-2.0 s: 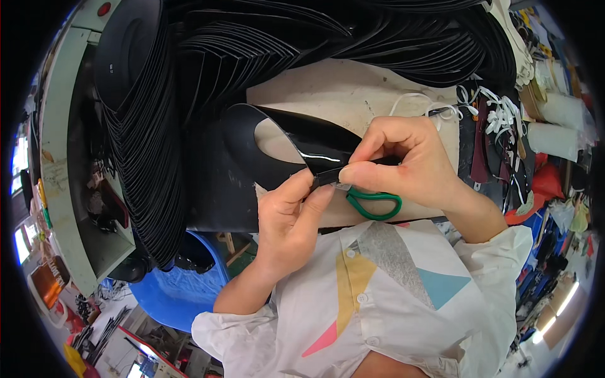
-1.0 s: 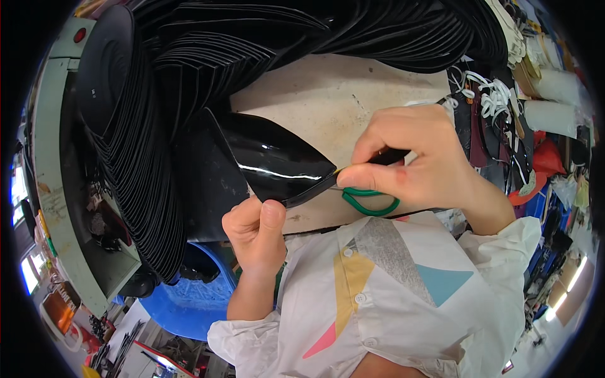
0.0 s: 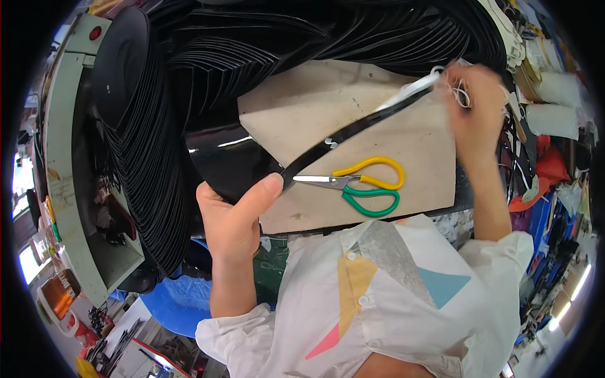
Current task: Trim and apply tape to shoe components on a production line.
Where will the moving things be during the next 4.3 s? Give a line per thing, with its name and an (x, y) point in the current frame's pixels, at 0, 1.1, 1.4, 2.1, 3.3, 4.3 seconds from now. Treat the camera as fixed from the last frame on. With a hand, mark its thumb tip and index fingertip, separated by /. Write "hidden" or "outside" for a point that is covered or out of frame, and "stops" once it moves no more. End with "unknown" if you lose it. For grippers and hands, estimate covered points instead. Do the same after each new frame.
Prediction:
long black tape strip: (359, 126) (343, 115) (344, 111) (374, 118) (386, 132) (341, 156)
glossy black shoe upper: (232, 163) (227, 166) (228, 165) (71, 77) (118, 67) (118, 67)
glossy black shoe upper: hidden hidden hidden outside (267, 101) (263, 136)
left hand: (274, 179)/(264, 165) (257, 187)/(249, 155) (257, 186)/(250, 150) (117, 86)/(107, 93) (309, 139)/(304, 143) (296, 154)/(296, 188)
right hand: (438, 99)/(443, 86) (347, 240)/(373, 184) (347, 233)/(377, 184) (330, 157)/(323, 140) (404, 131)/(402, 118) (361, 172)/(366, 151)

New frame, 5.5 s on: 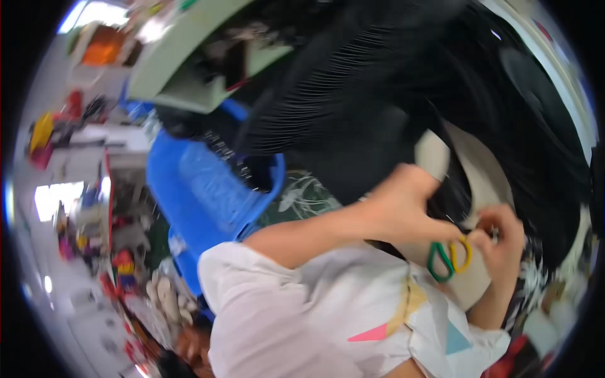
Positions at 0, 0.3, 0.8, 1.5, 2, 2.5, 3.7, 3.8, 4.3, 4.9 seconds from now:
scissors with yellow and green handles: (447, 249) (447, 249) (460, 251) (451, 247) (439, 242) stops
long black tape strip: (477, 230) (496, 205) (494, 199) (500, 191) (494, 216) (507, 242) (514, 229) (507, 234) (472, 231) (481, 249)
glossy black shoe upper: (425, 161) (452, 150) (449, 151) (452, 156) outside stops
glossy black shoe upper: hidden hidden hidden hidden (546, 101) (537, 98) (535, 154) (496, 181) (482, 191) (471, 185)
left hand: (442, 224)/(434, 214) (470, 193)/(470, 177) (464, 195)/(467, 177) (464, 202)/(468, 181) (418, 25)/(396, 20) (576, 168)/(559, 147) (553, 167)/(552, 158) (507, 198)/(505, 200) (479, 231)/(484, 232) (479, 225)/(468, 224)
right hand: (469, 232)/(483, 223) (507, 249)/(514, 244) (439, 279)/(465, 259) (434, 267)/(462, 260) (444, 219)/(453, 205) (451, 228)/(458, 226) (530, 242)/(533, 237) (525, 246)/(528, 242) (499, 243)/(498, 243) (487, 240)/(491, 236)

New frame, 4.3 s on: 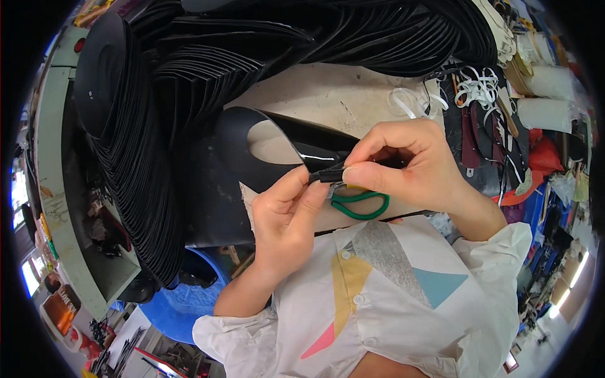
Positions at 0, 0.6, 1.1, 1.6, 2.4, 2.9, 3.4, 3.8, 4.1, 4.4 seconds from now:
scissors with yellow and green handles: (344, 196) (344, 196) (344, 196) (344, 196) (339, 190) (343, 199) (342, 184) (326, 192) (331, 189) (335, 189)
long black tape strip: (333, 175) (369, 169) (335, 176) (335, 154) (323, 122) (328, 125) (334, 134) (334, 134) (334, 134) (344, 113)
glossy black shoe upper: (284, 146) (264, 162) (258, 156) (255, 169) (208, 174) (214, 184) (173, 229) (94, 87) (102, 70) (102, 70)
left hand: (322, 186)/(334, 173) (316, 179)/(308, 190) (279, 185)/(279, 211) (263, 203)/(262, 182) (233, 197)/(224, 166) (254, 201)/(240, 184) (206, 236)/(193, 216) (104, 111)/(100, 109) (142, 112)/(140, 99) (288, 147)/(287, 136)
right hand: (351, 175)/(355, 171) (338, 184)/(343, 169) (353, 182)/(362, 168) (315, 188)/(324, 153) (366, 202)/(364, 181) (343, 251)/(353, 198) (339, 213)/(361, 190) (337, 174)/(340, 165) (352, 204)/(354, 195) (355, 205)/(357, 196)

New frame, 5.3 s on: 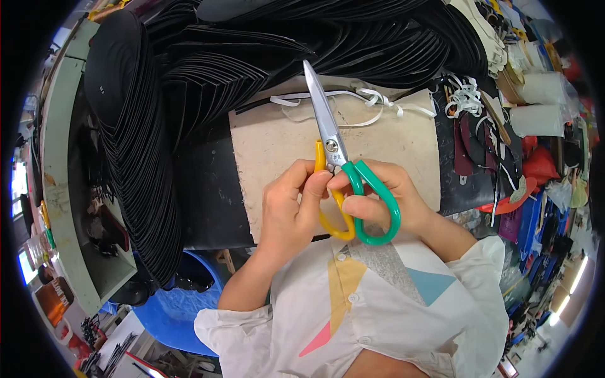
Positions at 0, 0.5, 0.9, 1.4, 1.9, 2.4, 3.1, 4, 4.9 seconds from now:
scissors with yellow and green handles: (337, 163) (382, 132) (380, 142) (360, 198) stops
long black tape strip: (326, 94) (326, 94) (326, 94) (310, 97) (340, 107) (563, 118) (423, 72) (356, 165) (335, 154)
glossy black shoe upper: (260, 6) (260, 6) (260, 6) (260, 6) (260, 6) outside (229, 35) (261, 159) (255, 162)
left hand: (326, 177)/(326, 176) (340, 176)/(346, 199) (314, 170)/(314, 173) (281, 118)/(284, 106) (342, 169)/(352, 162) outside (278, 32)/(268, 58) (322, 181)/(311, 191) (252, 203)/(270, 194)
right hand: (349, 206)/(338, 188) (391, 167)/(382, 175) (384, 185)/(381, 176) (356, 158)/(353, 144) (359, 102)/(343, 112) unknown

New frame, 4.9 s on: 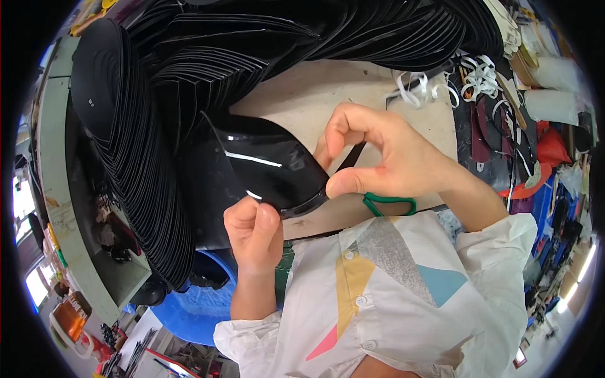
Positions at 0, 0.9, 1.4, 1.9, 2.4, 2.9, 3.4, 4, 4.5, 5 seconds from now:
scissors with yellow and green handles: (378, 198) (374, 183) (363, 204) (357, 184) (355, 196) stops
long black tape strip: (352, 159) (366, 134) (369, 129) (324, 136) (368, 142) (495, 79) (454, 113) (370, 168) (387, 161) (353, 185)
glossy black shoe upper: (260, 165) (233, 177) (242, 182) (157, 200) (104, 58) (97, 76) stops
glossy black shoe upper: outside outside outside outside outside outside outside (296, 138) (291, 147) (270, 153)
left hand: (261, 212)/(279, 199) (267, 196)/(255, 169) (267, 204)/(259, 169) (214, 219)/(166, 187) (128, 60)/(118, 64) outside outside (334, 175)/(339, 181) (341, 184)/(345, 178) (302, 181)/(293, 213)
right hand: (332, 185)/(348, 159) (397, 199)/(400, 175) (363, 252)/(385, 207) (361, 212)/(378, 189) (342, 184)/(337, 175) (369, 160)/(375, 157) (392, 124)/(396, 113) (377, 166)/(378, 164) (360, 169)/(364, 165) (381, 194)/(386, 179)

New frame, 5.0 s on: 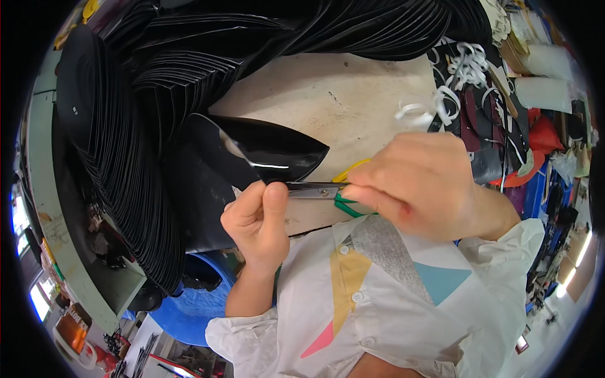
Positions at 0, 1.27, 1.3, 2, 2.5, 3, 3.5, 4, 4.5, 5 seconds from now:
scissors with yellow and green handles: (336, 192) (336, 192) (336, 192) (333, 210) (336, 205) (332, 202) (316, 204) (322, 201) stops
long black tape strip: (326, 186) (304, 121) (305, 123) (303, 127) (307, 126) (311, 121) (310, 136) (361, 116) (335, 142) (335, 142)
glossy black shoe upper: (251, 153) (200, 194) (199, 193) (195, 199) (191, 201) (194, 204) hidden (61, 97) (61, 97) hidden
glossy black shoe upper: hidden hidden hidden hidden hidden hidden outside outside outside (145, 146)
left hand: (279, 182)/(274, 214) (238, 203)/(228, 203) (238, 201)/(227, 201) (233, 216)/(215, 193) (223, 225)/(209, 199) (231, 221)/(215, 196) (74, 121)/(69, 120) outside unknown
right hand: (360, 192)/(364, 176) (422, 105)/(419, 90) (408, 142)/(402, 125) (355, 273)/(353, 204) (344, 251)/(353, 202) (336, 247)/(362, 201) (332, 203)/(321, 184) (302, 194)/(283, 172) (358, 150)/(355, 168) (339, 221)/(322, 217)

